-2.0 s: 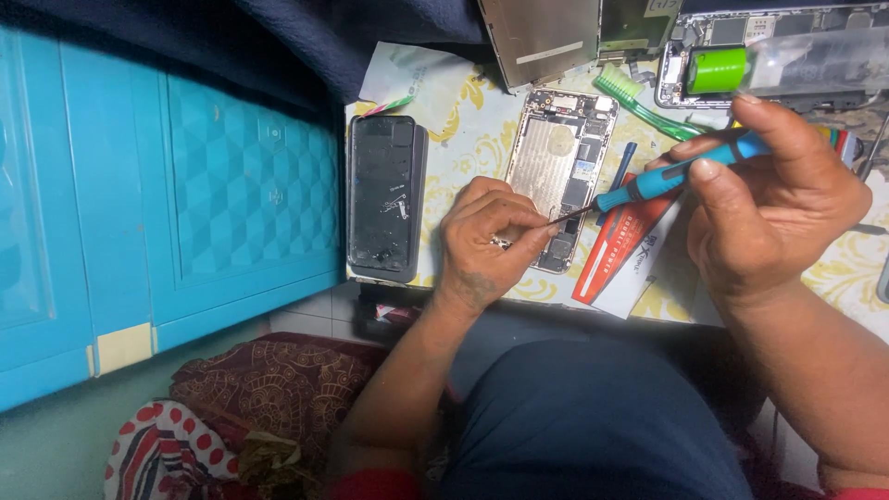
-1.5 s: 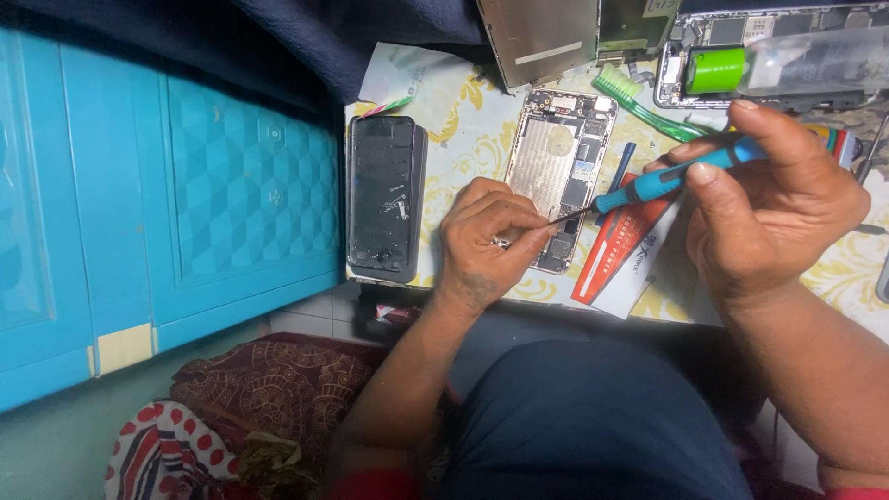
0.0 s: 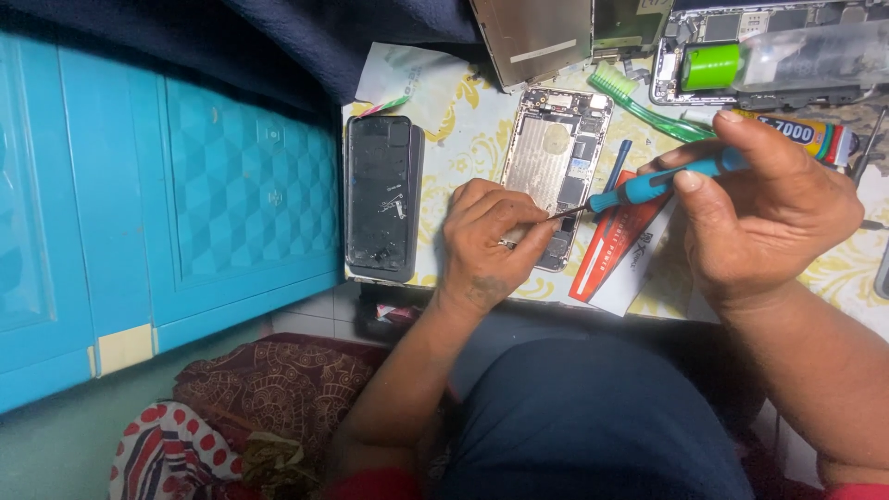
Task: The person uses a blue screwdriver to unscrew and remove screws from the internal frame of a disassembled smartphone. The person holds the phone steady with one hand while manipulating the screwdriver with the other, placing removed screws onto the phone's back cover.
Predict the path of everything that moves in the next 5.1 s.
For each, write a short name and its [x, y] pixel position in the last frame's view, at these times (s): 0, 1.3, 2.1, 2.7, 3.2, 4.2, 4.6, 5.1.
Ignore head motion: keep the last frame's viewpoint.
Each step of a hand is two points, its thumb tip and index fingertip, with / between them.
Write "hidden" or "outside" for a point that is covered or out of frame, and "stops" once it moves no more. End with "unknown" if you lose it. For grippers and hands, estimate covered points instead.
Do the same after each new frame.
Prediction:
blue precision screwdriver: [647, 187] [670, 162] [667, 168] [659, 178] [657, 177] [649, 184] [649, 183] [660, 179]
left hand: [554, 214]/[542, 220] [562, 235]/[546, 225] [556, 227]/[545, 231] stops
right hand: [679, 166]/[722, 118] [717, 128]/[763, 54] [711, 140]/[759, 65] [693, 152]/[739, 86] [691, 151]/[736, 86] [682, 161]/[723, 99] [688, 162]/[726, 99] [697, 154]/[745, 85]

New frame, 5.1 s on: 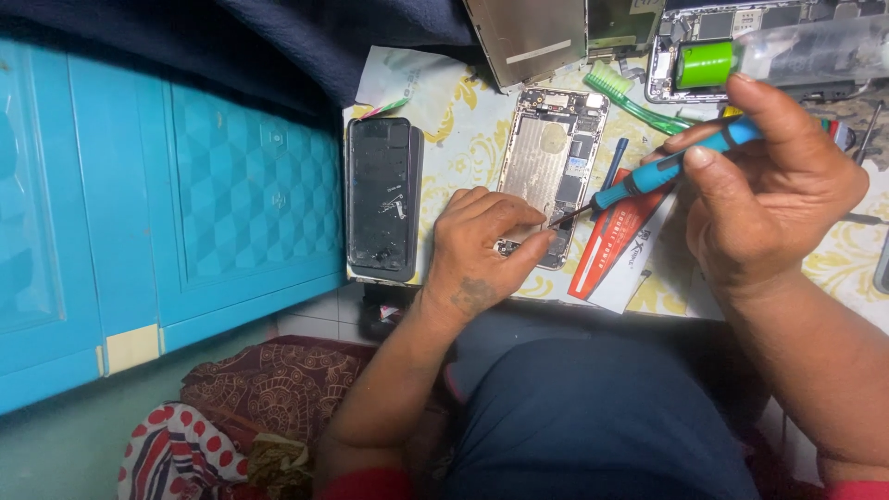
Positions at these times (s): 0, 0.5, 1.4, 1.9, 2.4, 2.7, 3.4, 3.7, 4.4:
blue precision screwdriver: [656, 175] [667, 174] [665, 177] [664, 177] [665, 175] [666, 175] [671, 163] stops
left hand: [549, 228]/[538, 225] [557, 228]/[544, 230] [549, 228]/[543, 228] [557, 232]/[546, 230] [552, 232]/[548, 229] [552, 231]/[549, 230] [547, 230]/[543, 213] [529, 219]/[535, 202] [550, 227]/[556, 219]
right hand: [692, 150]/[739, 81] [709, 151]/[758, 78] [706, 155]/[756, 83] [706, 155]/[757, 86] [707, 148]/[753, 80] [706, 150]/[755, 81] [722, 134]/[775, 57] [730, 121]/[784, 43] [719, 119]/[773, 44]

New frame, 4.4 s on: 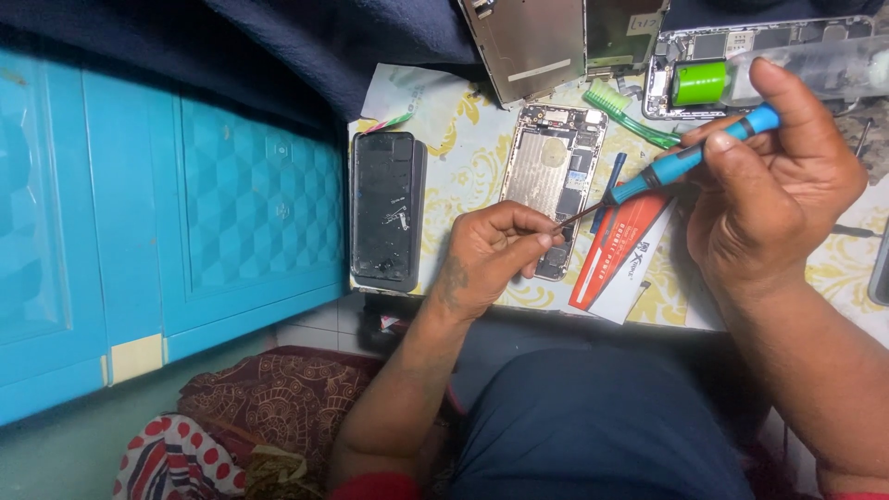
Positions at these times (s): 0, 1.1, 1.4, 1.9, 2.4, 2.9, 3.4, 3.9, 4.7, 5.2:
blue precision screwdriver: [668, 171] [665, 171] [667, 172] [668, 186] [661, 189] [655, 194] [652, 199] [649, 199] [644, 206] [651, 200]
left hand: [549, 239]/[555, 231] [548, 226]/[553, 235] [535, 216]/[539, 224] [532, 214]/[536, 221] [532, 213]/[538, 218] [532, 213]/[536, 216] [528, 212]/[533, 213] [527, 213]/[533, 214] [529, 210]/[533, 214] [521, 210]/[537, 211]
right hand: [712, 136]/[761, 66] [707, 139]/[756, 69] [715, 140]/[767, 68] [717, 170]/[771, 116] [705, 174]/[750, 138] [700, 181]/[742, 149] [693, 187]/[733, 163] [690, 188]/[729, 167] [679, 198]/[708, 190] [693, 189]/[733, 168]

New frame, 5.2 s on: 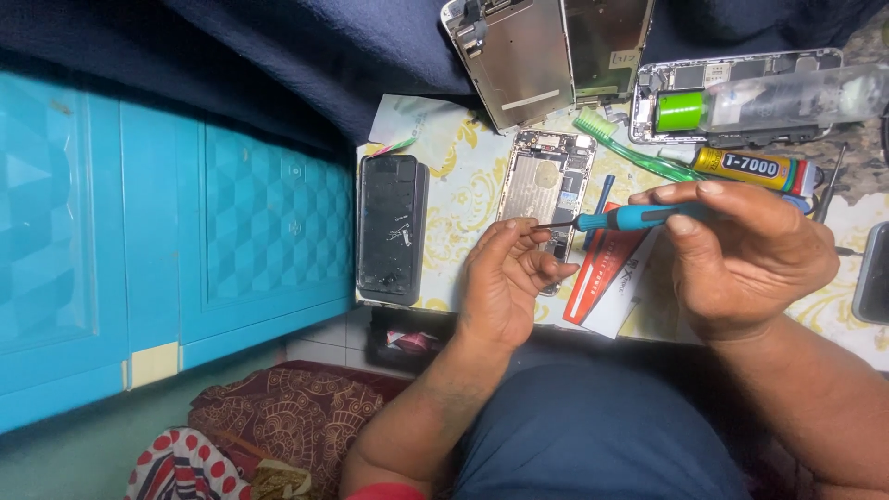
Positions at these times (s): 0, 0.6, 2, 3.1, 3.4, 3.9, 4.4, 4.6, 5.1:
blue precision screwdriver: [633, 218] [631, 217] [646, 211] [647, 212] [650, 213] [615, 231] [613, 239] [605, 236] [589, 235]
left hand: [516, 227]/[532, 228] [521, 225]/[528, 231] [526, 233]/[536, 243] [523, 233]/[535, 245] [498, 235]/[528, 234] [544, 278]/[534, 251] [553, 280]/[542, 252] stops
right hand: [672, 208]/[706, 188] [671, 208]/[705, 189] [689, 197]/[730, 163] [690, 198]/[733, 158] [699, 203]/[745, 160] [654, 222]/[667, 206] [641, 240]/[641, 225] [628, 239]/[628, 224] [619, 238]/[600, 218]

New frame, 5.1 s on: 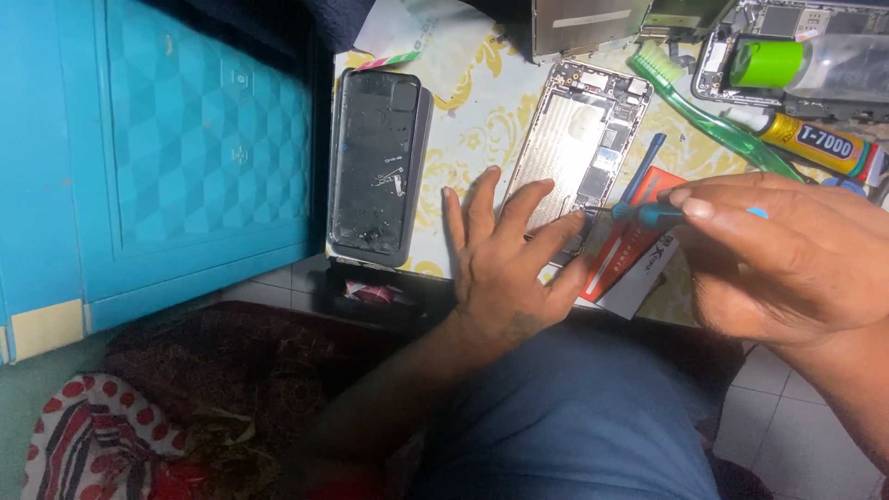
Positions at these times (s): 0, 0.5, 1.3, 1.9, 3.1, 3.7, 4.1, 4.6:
blue precision screwdriver: [665, 215] [657, 215] [648, 212] [647, 216] [690, 157] stops
left hand: [578, 253]/[579, 226] [579, 252]/[579, 228] [584, 253]/[578, 226] [585, 255]/[579, 226] [579, 246]/[582, 224] [580, 245]/[569, 199] [581, 245]/[579, 205] [580, 246]/[577, 206]
right hand: [701, 222]/[692, 196] [713, 219]/[677, 199] [696, 206]/[674, 188] [701, 210]/[662, 194] [726, 124]/[780, 67] [726, 118]/[772, 63] stops

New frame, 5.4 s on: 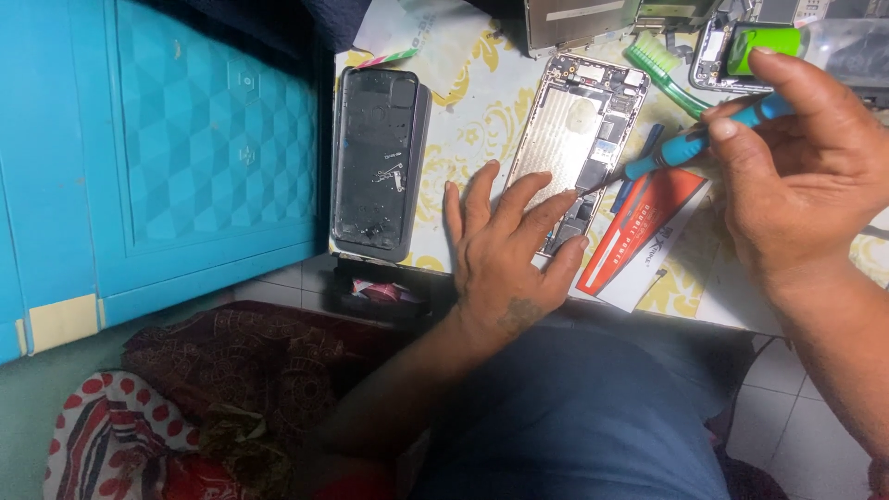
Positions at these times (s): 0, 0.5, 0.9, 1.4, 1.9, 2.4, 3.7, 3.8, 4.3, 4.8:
blue precision screwdriver: [682, 149] [683, 148] [702, 139] [702, 138] [702, 139] [706, 145] [704, 186] stops
left hand: [578, 239]/[572, 200] [578, 239]/[572, 195] [579, 235]/[571, 201] [584, 219]/[580, 207] [578, 217]/[579, 211] [573, 214]/[559, 213] [583, 234]/[564, 230] [583, 234]/[565, 233] [574, 230]/[561, 230] [583, 232]/[563, 233]
right hand: [718, 114]/[763, 59] [718, 112]/[765, 57] [753, 98]/[793, 24] [751, 97]/[789, 24] [752, 97]/[794, 27] [761, 105]/[812, 29] [756, 164]/[829, 97] [755, 163]/[820, 96] [760, 163]/[826, 94] [755, 170]/[826, 111]

